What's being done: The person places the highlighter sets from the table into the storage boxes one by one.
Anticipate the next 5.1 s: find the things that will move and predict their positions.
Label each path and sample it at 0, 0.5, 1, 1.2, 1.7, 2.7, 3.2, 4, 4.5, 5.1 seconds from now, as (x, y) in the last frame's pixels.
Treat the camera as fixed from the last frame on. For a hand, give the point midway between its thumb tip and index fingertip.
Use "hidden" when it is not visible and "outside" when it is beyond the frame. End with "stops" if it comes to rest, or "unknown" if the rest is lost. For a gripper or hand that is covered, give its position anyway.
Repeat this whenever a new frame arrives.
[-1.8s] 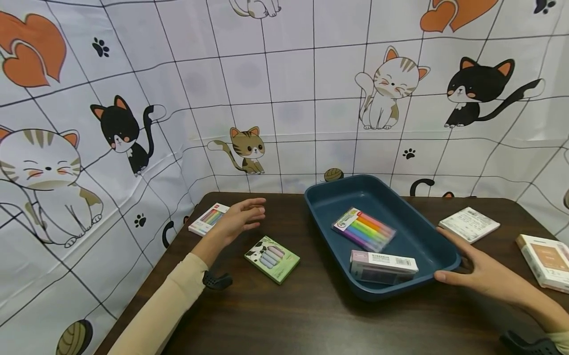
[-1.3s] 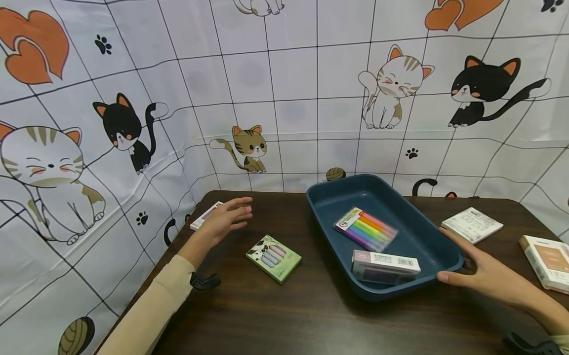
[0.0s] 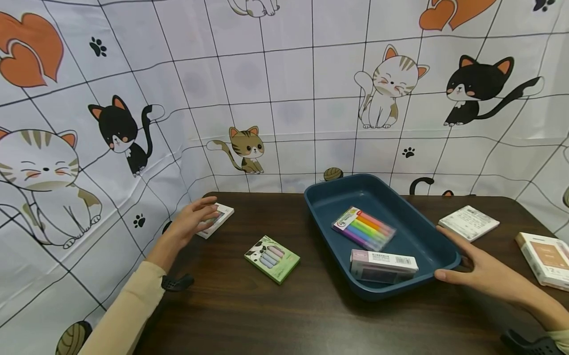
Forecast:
left hand: (214, 202) (202, 203) (193, 203) (190, 203) (188, 208) (196, 213) (202, 216) stops

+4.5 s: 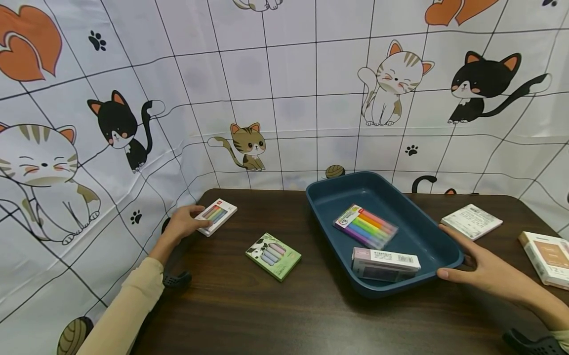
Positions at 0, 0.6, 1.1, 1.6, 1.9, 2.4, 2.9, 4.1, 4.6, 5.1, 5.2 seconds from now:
white highlighter box with red logo: (215, 217) (215, 217) (214, 218) (216, 219) (215, 218) (222, 206) (244, 206) (294, 197) (313, 203) (327, 205) (330, 207)
left hand: (205, 214) (207, 214) (207, 214) (209, 215) (210, 214) (215, 202) (234, 201) (283, 192) (302, 198) (318, 199) (321, 200)

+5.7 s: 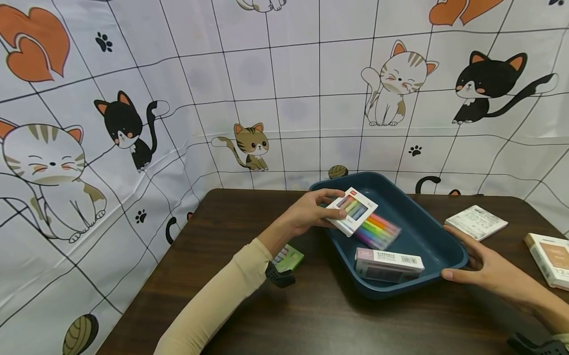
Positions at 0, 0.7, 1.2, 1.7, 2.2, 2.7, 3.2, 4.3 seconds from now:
white highlighter box with red logo: (350, 211) (375, 215) (383, 220) (382, 223) (381, 234) stops
left hand: (340, 204) (366, 207) (373, 212) (374, 215) (370, 206) (369, 208) (353, 205) (299, 212)

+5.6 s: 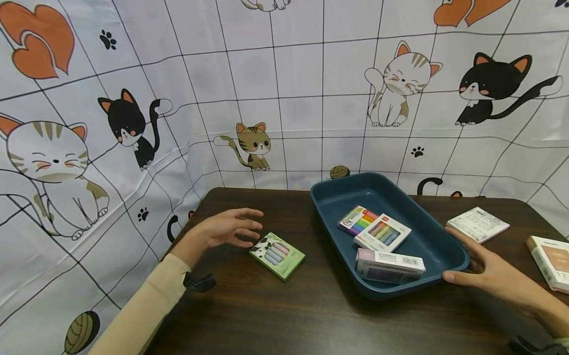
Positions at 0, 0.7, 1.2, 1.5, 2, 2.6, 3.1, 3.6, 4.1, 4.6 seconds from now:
left hand: (256, 218) (251, 225) (258, 232) (264, 235) (267, 243) stops

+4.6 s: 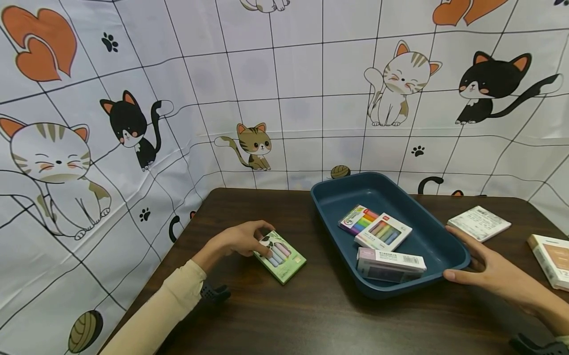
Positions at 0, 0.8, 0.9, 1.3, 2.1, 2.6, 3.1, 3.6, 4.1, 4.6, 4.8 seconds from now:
green highlighter box with cow print: (279, 256) (282, 256) (281, 256) (282, 256) (281, 246) (286, 239) (290, 230) (304, 229) (318, 224) (330, 222) (339, 222)
left hand: (271, 240) (273, 240) (273, 240) (273, 240) (275, 231) (279, 223) (283, 214) (296, 212) (309, 208) (322, 206) (328, 207)

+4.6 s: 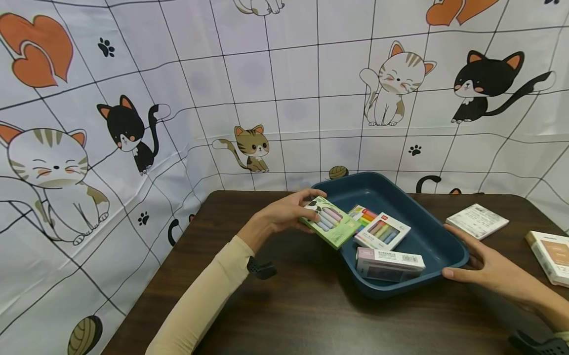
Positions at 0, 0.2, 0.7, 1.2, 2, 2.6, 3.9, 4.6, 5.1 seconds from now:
green highlighter box with cow print: (329, 222) (337, 223) (355, 219) (374, 218) (400, 210) (395, 208) (408, 242) stops
left hand: (320, 207) (327, 207) (342, 203) (359, 200) (382, 195) (379, 192) (368, 189) (372, 191) (361, 193)

